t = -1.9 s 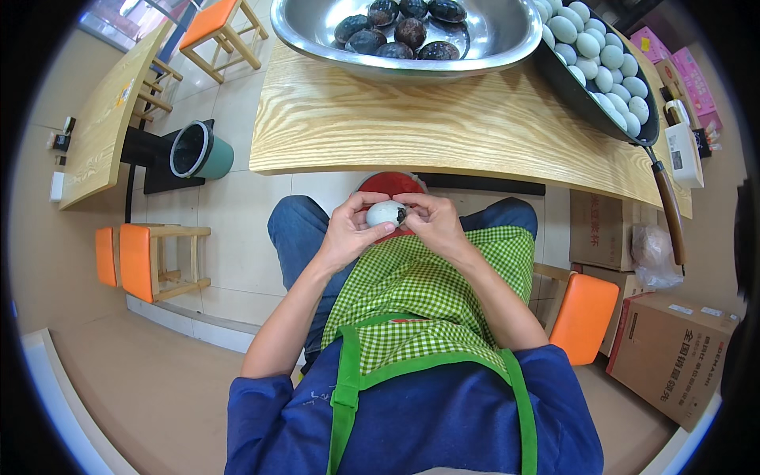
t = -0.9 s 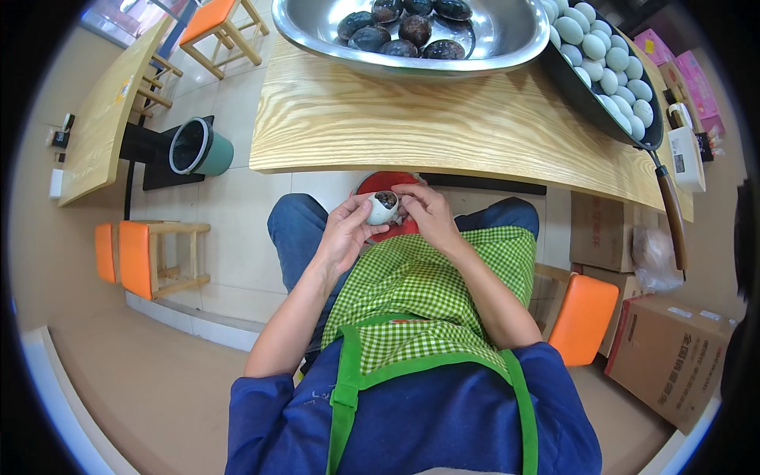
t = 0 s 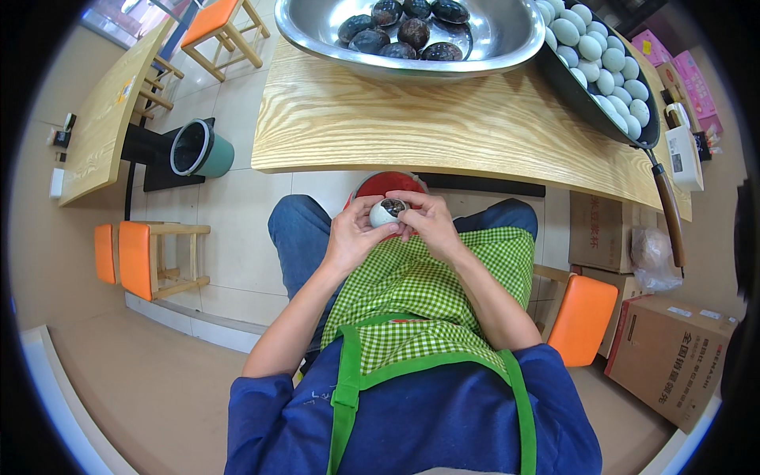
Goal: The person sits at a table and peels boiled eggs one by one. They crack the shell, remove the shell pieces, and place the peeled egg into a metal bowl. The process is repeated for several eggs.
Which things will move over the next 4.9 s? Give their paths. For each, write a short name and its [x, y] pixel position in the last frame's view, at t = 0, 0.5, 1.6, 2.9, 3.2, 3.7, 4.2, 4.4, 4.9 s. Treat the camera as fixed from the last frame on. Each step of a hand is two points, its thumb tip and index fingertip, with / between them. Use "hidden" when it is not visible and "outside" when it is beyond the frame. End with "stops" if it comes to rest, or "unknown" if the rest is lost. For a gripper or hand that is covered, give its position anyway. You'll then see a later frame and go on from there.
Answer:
left hand: [395, 225]/[385, 199] [389, 221]/[384, 198] [375, 216]/[380, 200] [370, 210]/[373, 196] [380, 211]/[376, 192] [392, 224]/[376, 194] stops
right hand: [403, 214]/[389, 195] [410, 218]/[393, 196] [413, 198]/[411, 194] [405, 207]/[407, 194] [390, 209]/[386, 190] [393, 211]/[386, 194] [400, 217]/[393, 198] [401, 217]/[397, 203] [399, 214]/[399, 209]

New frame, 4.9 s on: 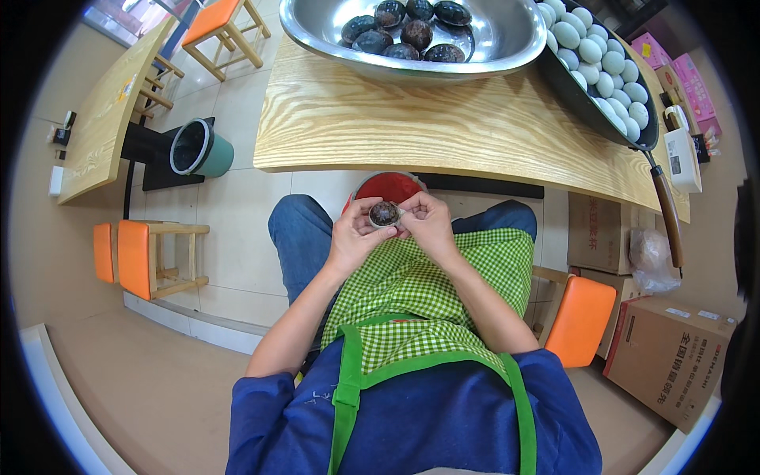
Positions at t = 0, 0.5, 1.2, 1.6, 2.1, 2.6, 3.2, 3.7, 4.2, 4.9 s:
dark preserved egg, initially in a pale shell: [384, 214] [369, 208] [377, 208] [381, 208] [384, 210] [387, 210] [377, 204] [374, 207] [380, 205] [380, 208]
left hand: [393, 228]/[380, 202] [360, 209]/[372, 201] [365, 207]/[373, 199] [383, 222]/[377, 200] [393, 225]/[378, 198] [391, 224]/[383, 201] [382, 214]/[381, 202] [366, 212]/[378, 203] [373, 211]/[382, 201] [392, 222]/[380, 202]
right hand: [400, 214]/[400, 210] [405, 208]/[403, 206] [394, 209]/[389, 193] [393, 214]/[388, 194] [399, 215]/[392, 194] [404, 212]/[398, 197] [405, 208]/[399, 200] [414, 204]/[406, 198] [394, 213]/[389, 196] [392, 217]/[393, 201]

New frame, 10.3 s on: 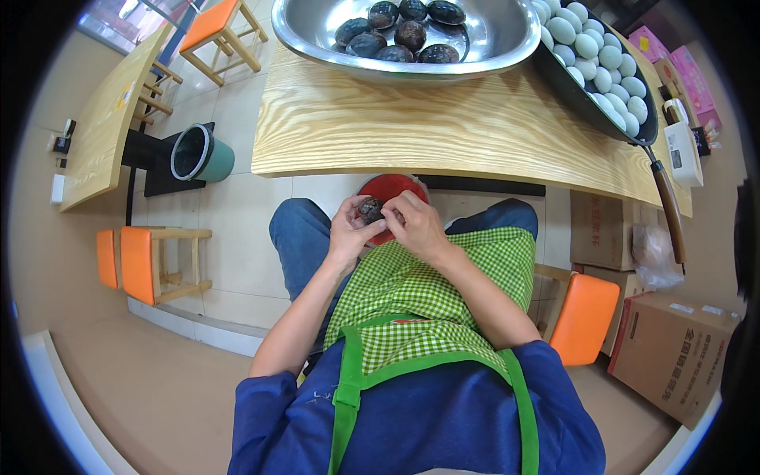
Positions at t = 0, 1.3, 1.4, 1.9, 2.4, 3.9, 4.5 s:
left hand: [384, 220]/[371, 196] [390, 225]/[378, 194] [390, 226]/[378, 195] [393, 231]/[382, 198] [393, 229]/[380, 195] [394, 229]/[382, 198] [397, 233]/[386, 200]

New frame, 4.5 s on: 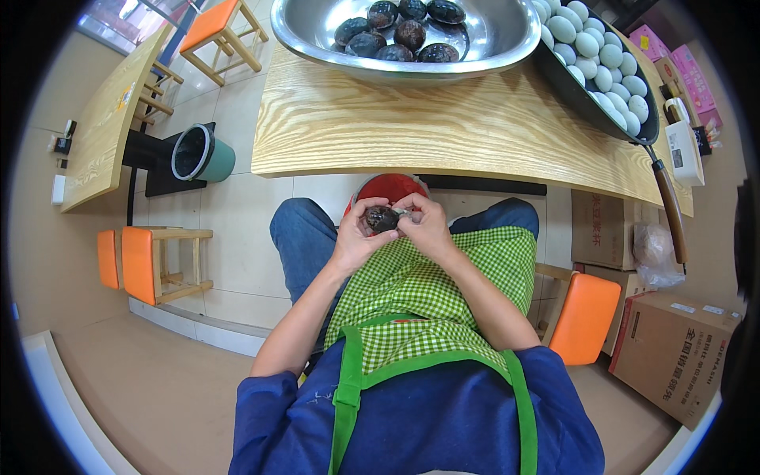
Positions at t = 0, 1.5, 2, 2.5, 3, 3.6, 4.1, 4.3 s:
dark preserved egg, initially in a pale shell: [380, 218] [378, 217] [373, 218] [376, 218] [372, 213] [374, 209] stops
left hand: [397, 232]/[386, 200] [394, 233]/[382, 199] [392, 229]/[381, 204] [390, 227]/[382, 204] [373, 210]/[375, 200] [360, 200]/[374, 195] [365, 201]/[366, 189] [374, 208]/[365, 191]
right hand: [402, 219]/[396, 208] [411, 199]/[406, 198] [390, 218]/[387, 206] [402, 216]/[389, 207] [405, 213]/[399, 199] [389, 210]/[390, 198] [389, 215]/[393, 207] [391, 216]/[396, 211]

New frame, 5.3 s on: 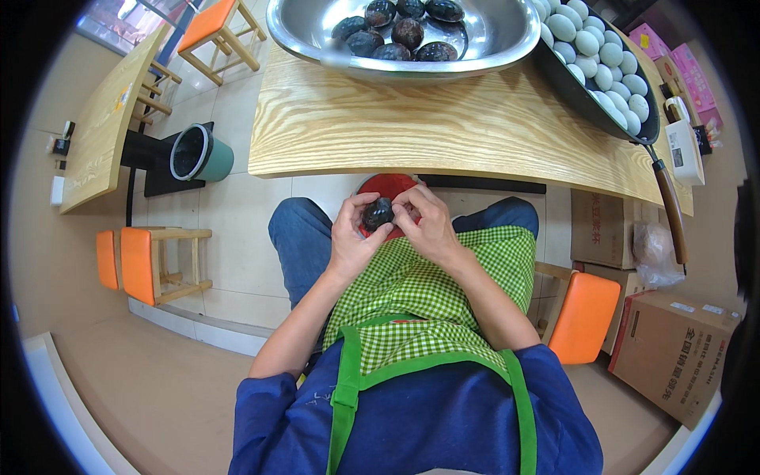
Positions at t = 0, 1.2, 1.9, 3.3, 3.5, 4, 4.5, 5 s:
dark preserved egg, initially in a pale shell: [378, 214] [350, 1] [441, 3] [378, 10] stops
pale blue egg in its shell: hidden hidden hidden hidden [561, 51] [567, 54] [575, 58] [446, 193]
left hand: [391, 227]/[374, 197] [373, 7]/outside [462, 16]/outside [376, 244]/[376, 229] [368, 246]/[365, 233] [372, 247]/[371, 233] [374, 255]/[372, 240] [410, 236]/[409, 204]
right hand: [398, 211]/[401, 204] [404, 207]/[405, 199] [604, 138]/[606, 139] [552, 47]/[567, 46] [555, 49]/[569, 47] [567, 52]/[579, 65] [583, 52]/[576, 51] [449, 214]/[450, 167]

